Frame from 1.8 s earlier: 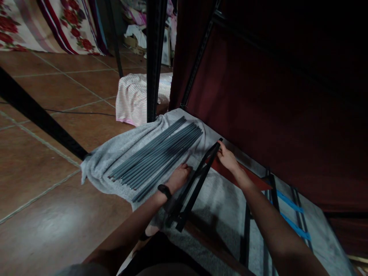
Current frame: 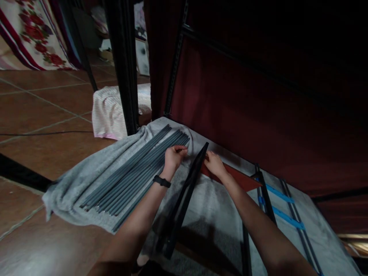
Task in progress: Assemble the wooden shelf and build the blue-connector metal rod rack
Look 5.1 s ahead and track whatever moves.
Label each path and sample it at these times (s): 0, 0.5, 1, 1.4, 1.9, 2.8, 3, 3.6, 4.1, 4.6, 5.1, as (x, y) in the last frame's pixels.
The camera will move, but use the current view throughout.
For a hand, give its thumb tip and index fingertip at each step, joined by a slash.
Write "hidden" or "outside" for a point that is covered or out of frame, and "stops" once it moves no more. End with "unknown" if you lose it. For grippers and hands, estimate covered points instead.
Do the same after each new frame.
small screw: (187, 147) (199, 152) (200, 152) (199, 150) (200, 151) (200, 151) hidden hidden hidden hidden hidden
left hand: (187, 151)/(187, 150) (200, 149)/(197, 149) (203, 149)/(199, 149) (205, 150)/(199, 150) unknown
right hand: (206, 160)/(203, 155) (204, 158)/(203, 156) (204, 157)/(202, 155) (205, 157)/(202, 155) (205, 157)/(203, 155) (206, 158)/(201, 148) stops

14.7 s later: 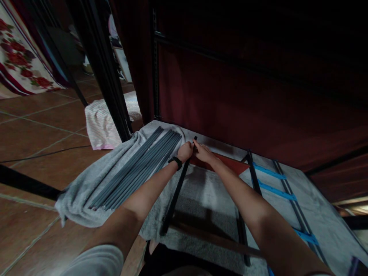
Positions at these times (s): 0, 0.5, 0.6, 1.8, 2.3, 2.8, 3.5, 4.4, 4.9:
two-tier wooden shelf with black metal frame: (210, 197) (212, 198) (213, 198) (211, 196) (211, 196) (213, 198) (237, 172) (249, 182) (250, 185)
left hand: (193, 144)/(192, 147) (196, 145)/(192, 150) (196, 145)/(192, 151) (196, 145)/(193, 152) (197, 145)/(195, 149) (197, 142)/(197, 145) (214, 116)/(213, 121) (198, 154)/(209, 155) (201, 166)/(208, 162)
right hand: (196, 153)/(193, 140) (243, 161)/(244, 153) (254, 165)/(254, 161) (253, 165)/(253, 168) (253, 164)/(252, 166) (259, 166)/(259, 167) (335, 157)/(319, 160) (366, 217)/(344, 205) outside/(351, 220)

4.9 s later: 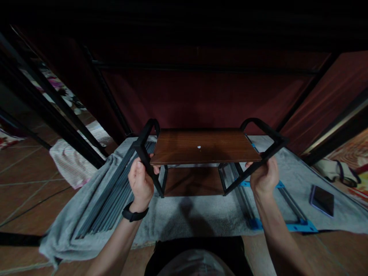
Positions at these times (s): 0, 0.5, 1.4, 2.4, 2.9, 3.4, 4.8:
left hand: (140, 162)/(151, 157) (140, 161)/(144, 155) (146, 164)/(138, 151) (141, 170)/(138, 160) (144, 170)/(144, 160) (145, 163)/(146, 155) (145, 159)/(141, 150)
right hand: (269, 157)/(263, 158) (266, 159)/(261, 156) (276, 159)/(266, 154) (272, 161)/(266, 158) (267, 166)/(257, 160) (262, 163)/(253, 161) (244, 131)/(241, 131)

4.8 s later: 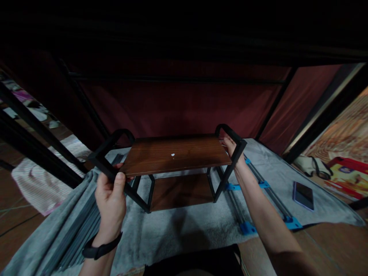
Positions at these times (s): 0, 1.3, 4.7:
left hand: (123, 175)/(120, 165) (122, 174)/(120, 165) (136, 132)/(143, 132)
right hand: (224, 137)/(223, 137) (223, 134)/(220, 137) (233, 125)/(219, 123)

